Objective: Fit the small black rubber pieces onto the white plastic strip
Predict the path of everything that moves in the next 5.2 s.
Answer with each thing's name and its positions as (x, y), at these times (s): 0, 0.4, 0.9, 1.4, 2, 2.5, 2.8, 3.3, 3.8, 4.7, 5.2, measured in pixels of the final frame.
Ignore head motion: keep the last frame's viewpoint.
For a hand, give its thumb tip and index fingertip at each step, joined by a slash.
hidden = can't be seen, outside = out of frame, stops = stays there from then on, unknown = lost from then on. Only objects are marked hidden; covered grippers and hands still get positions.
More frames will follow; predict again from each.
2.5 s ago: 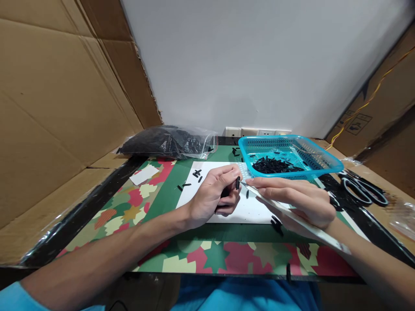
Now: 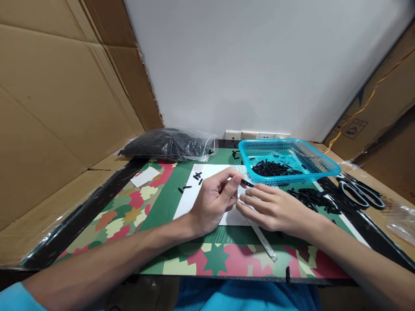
handful of black rubber pieces: hidden hidden (228, 201) (229, 209) (230, 220) (231, 221) (230, 219) (232, 216) (231, 205) hidden hidden
left hand: (243, 176)/(242, 189) (241, 177)/(242, 188) (240, 171)/(246, 191) (236, 167)/(252, 185) (246, 178)/(247, 213) (246, 179)/(249, 209) (244, 178)/(245, 212) (247, 177)/(242, 211) (250, 179)/(241, 192) (249, 185)/(246, 197) (250, 188)/(245, 198)
right hand: (245, 209)/(239, 206) (254, 199)/(255, 193) (262, 181)/(262, 181) (251, 188)/(244, 189) (238, 217)/(240, 226) (237, 215)/(237, 221) (237, 215)/(239, 220) (241, 203)/(242, 210) (254, 185)/(252, 186) (256, 191)/(255, 193) (258, 191)/(254, 192)

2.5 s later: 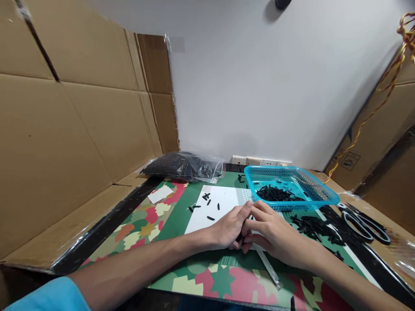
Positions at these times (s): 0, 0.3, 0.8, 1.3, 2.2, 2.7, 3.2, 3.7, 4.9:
small black rubber piece: hidden hidden hidden (255, 204) (258, 209) stops
handful of black rubber pieces: (239, 239) (239, 237) (240, 234) (240, 223) hidden hidden hidden hidden hidden
left hand: (254, 200)/(256, 230) (252, 198)/(253, 232) (254, 198)/(250, 231) (257, 200)/(249, 212) (256, 205)/(254, 217) (257, 207)/(252, 217) (257, 210)/(252, 220) (258, 211)/(253, 221) (253, 206)/(252, 218)
right hand: (245, 235)/(245, 241) (245, 235)/(246, 240) (249, 222)/(250, 229) (261, 206)/(259, 206) (263, 212)/(262, 212) (264, 212)/(261, 212) (264, 215)/(261, 216) (264, 217)/(260, 214) (262, 211)/(259, 214)

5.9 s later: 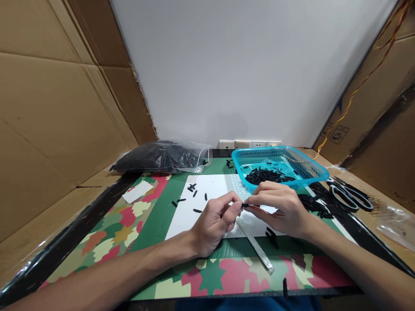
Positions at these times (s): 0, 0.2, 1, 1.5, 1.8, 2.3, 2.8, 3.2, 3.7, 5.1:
long white strip tool: (253, 241) (253, 241) (253, 241) (253, 241) (253, 241) (253, 241) (253, 241) (253, 241) (251, 240) (294, 205)
small black rubber piece: hidden hidden hidden hidden hidden hidden (238, 200) (240, 196) (233, 187) (239, 189)
handful of black rubber pieces: hidden hidden (221, 220) hidden hidden hidden hidden hidden (218, 192) hidden
left hand: (241, 202)/(237, 216) (240, 198)/(237, 215) (224, 180)/(239, 187) (234, 191)/(243, 190) (233, 188)/(241, 195) (242, 196)/(235, 211) (238, 192)/(235, 208) (239, 192)/(236, 207) (234, 184)/(232, 197) (239, 189)/(243, 200)
right hand: (247, 206)/(247, 209) (247, 205)/(245, 207) (262, 174)/(261, 170) (230, 220)/(226, 220) (231, 215)/(228, 220) (244, 200)/(243, 204) (243, 202)/(243, 207) (249, 195)/(247, 200) (243, 227)/(246, 229) (258, 193)/(256, 193)

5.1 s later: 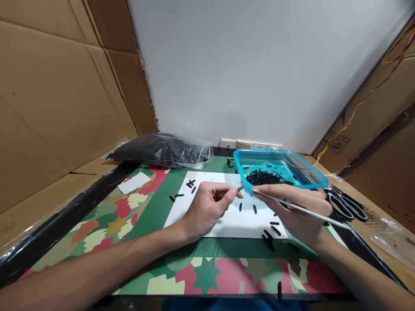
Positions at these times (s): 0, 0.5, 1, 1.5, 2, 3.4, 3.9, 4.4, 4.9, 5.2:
long white strip tool: (300, 208) (313, 227) (287, 235) (284, 242) (286, 227) (295, 217) (293, 210) (297, 215) (286, 229) (282, 232)
small black rubber piece: (241, 188) (244, 190) (250, 201) (248, 202) (247, 199) (243, 193) stops
handful of black rubber pieces: hidden hidden (222, 210) hidden hidden hidden hidden hidden (216, 203) (216, 205)
left hand: (241, 188)/(243, 200) (245, 195)/(245, 198) (249, 204)/(253, 208) (250, 199)/(243, 217) (250, 198)/(245, 212) (246, 196)/(239, 206) (246, 192)/(240, 205) (241, 188)/(240, 204) (240, 190)/(240, 210) (240, 191)/(229, 218)
right hand: (261, 194)/(259, 194) (271, 196)/(263, 196) (256, 198)/(257, 206) (254, 201)/(252, 207) (250, 198)/(252, 207) (255, 202)/(258, 203) (254, 200)/(261, 204) (255, 201)/(261, 204) (256, 206)/(257, 210) (254, 207)/(252, 212)

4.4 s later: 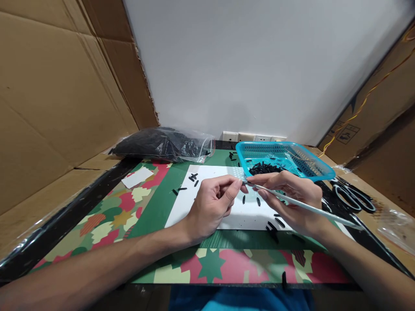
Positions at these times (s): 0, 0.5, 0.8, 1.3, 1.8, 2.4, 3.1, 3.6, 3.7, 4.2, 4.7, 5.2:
long white strip tool: (306, 206) (294, 222) (290, 225) (287, 227) (294, 227) (294, 222) (303, 218) stops
left hand: (244, 181)/(243, 197) (243, 182)/(244, 202) (243, 183)/(232, 210) (246, 183)/(243, 207) (245, 182)/(247, 204) (246, 184)/(245, 207) (244, 183)/(247, 200) (242, 184)/(248, 192) (243, 184)/(247, 193) (243, 185)/(245, 198) (242, 186)/(247, 195) (244, 184)/(249, 194)
right hand: (258, 193)/(265, 196) (259, 198)/(260, 202) (258, 199)/(255, 204) (258, 201)/(256, 210) (258, 201)/(257, 205) (260, 200)/(261, 209) (265, 196)/(264, 206) (261, 198)/(264, 208) (262, 198)/(265, 210) (263, 197)/(262, 209) (263, 197)/(260, 205) (262, 198)/(262, 209)

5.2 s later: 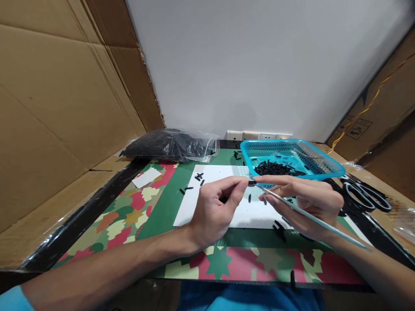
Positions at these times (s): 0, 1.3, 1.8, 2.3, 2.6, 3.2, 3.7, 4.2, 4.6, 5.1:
long white strip tool: (311, 217) (304, 226) (287, 238) (316, 208) (322, 212) (314, 208) (316, 208) (320, 208) (300, 236) (314, 221)
left hand: (249, 183)/(254, 192) (250, 181)/(251, 199) (259, 180)/(252, 194) (255, 180)/(258, 192) (253, 179)/(255, 190) (250, 181)/(253, 192) (249, 182)/(251, 197) (248, 191)/(251, 198) (253, 183)/(245, 206) (253, 182)/(257, 195)
right hand: (268, 196)/(268, 207) (266, 194)/(267, 210) (267, 199)/(265, 212) (272, 179)/(274, 188) (272, 187)/(274, 189) (264, 192)/(268, 194) (267, 192)/(270, 199) (269, 195)/(273, 206) (267, 198)/(265, 211) (278, 179)/(276, 190)

